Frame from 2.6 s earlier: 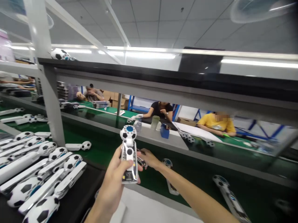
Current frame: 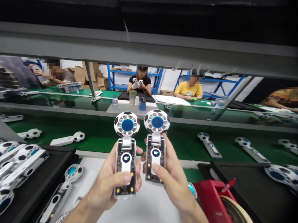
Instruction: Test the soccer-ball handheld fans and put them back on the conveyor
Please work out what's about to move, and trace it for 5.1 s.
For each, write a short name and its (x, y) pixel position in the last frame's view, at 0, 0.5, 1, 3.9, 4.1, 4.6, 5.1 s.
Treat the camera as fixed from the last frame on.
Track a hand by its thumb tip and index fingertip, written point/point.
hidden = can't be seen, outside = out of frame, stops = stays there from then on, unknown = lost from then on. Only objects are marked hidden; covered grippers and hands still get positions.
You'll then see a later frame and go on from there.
soccer-ball handheld fan: (126, 156) (83, 207) (53, 161) outside outside outside outside
soccer-ball handheld fan: (156, 147) (194, 165) (248, 190) (170, 158) stops
left hand: (132, 173)/(137, 151) (98, 170)/(94, 171) (104, 148)/(99, 147) outside/(162, 208) outside/(168, 208) outside/(163, 198) outside/(165, 199)

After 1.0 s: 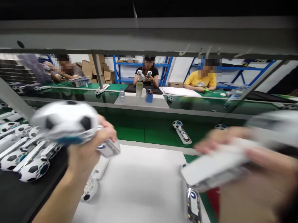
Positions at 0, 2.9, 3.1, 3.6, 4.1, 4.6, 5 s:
soccer-ball handheld fan: (81, 131) (166, 202) (169, 217) (168, 216) (169, 215) (164, 206) (159, 199)
soccer-ball handheld fan: (242, 155) (174, 135) stops
red pen: (233, 169) (233, 169) (233, 169) (233, 169) (233, 169) (233, 168) (257, 180)
small piece of tape: hidden outside outside (184, 202) (180, 200) (173, 184) (167, 177)
left hand: (118, 126)/(113, 125) (182, 193)/(166, 179) (190, 208)/(171, 180) (188, 213)/(167, 173) (189, 214)/(169, 173) (181, 199)/(172, 184) (174, 187)/(164, 173)
right hand: (185, 127)/(181, 126) outside outside (193, 206)/(195, 210) (204, 191)/(211, 195) (229, 161)/(231, 167) (257, 174)/(230, 165)

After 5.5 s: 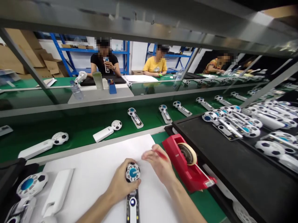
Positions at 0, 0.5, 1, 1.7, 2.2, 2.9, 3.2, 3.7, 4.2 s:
red pen: (159, 154) (161, 179) (160, 180) (162, 180) (162, 181) (163, 181) (163, 180) stops
left hand: (138, 178)/(137, 164) (137, 183)/(139, 167) stops
right hand: (152, 152)/(152, 152) (138, 172)/(143, 173) (138, 172)/(148, 177) stops

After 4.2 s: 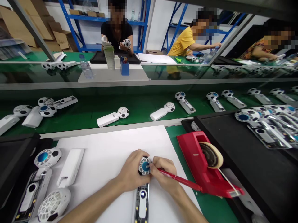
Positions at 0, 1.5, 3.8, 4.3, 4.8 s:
soccer-ball handheld fan: (143, 188) (146, 190) (177, 170) stops
soccer-ball handheld fan: (112, 117) (112, 117) (134, 116) hidden hidden
soccer-ball handheld fan: (162, 111) (162, 111) (221, 100) outside (177, 80)
red pen: (178, 179) (213, 131) (208, 134) stops
left hand: (147, 175)/(149, 159) (150, 173)/(149, 159) (137, 119)/(137, 112) unknown
right hand: (151, 164)/(160, 173) (243, 135)/(230, 124) (212, 85)/(209, 87) outside/(276, 56) (187, 99)/(190, 77)

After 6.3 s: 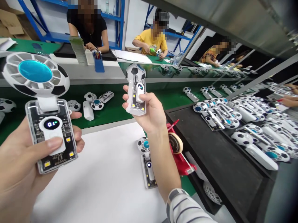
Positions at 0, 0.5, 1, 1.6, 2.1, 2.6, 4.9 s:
soccer-ball handheld fan: (29, 113) hidden hidden hidden hidden (15, 102) (107, 105)
soccer-ball handheld fan: (136, 89) (124, 93) (110, 103) (110, 116) hidden hidden hidden
right hand: (138, 97)/(132, 86) (119, 110)/(117, 87) (102, 116)/(103, 93) (95, 123)/(105, 112) unknown

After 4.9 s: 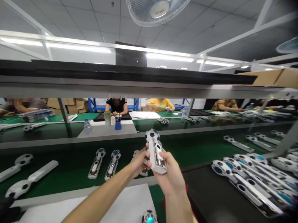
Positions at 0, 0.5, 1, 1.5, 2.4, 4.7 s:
soccer-ball handheld fan: hidden (37, 200) (33, 185) (56, 173) (61, 174) (105, 164)
soccer-ball handheld fan: (156, 151) (137, 159) (111, 163) (105, 166) (106, 164) (153, 159)
right hand: (158, 151)/(152, 144) (146, 162)/(136, 147) (108, 176)/(118, 148) (100, 179)/(114, 151) (103, 171)/(115, 150) (139, 147)/(142, 146)

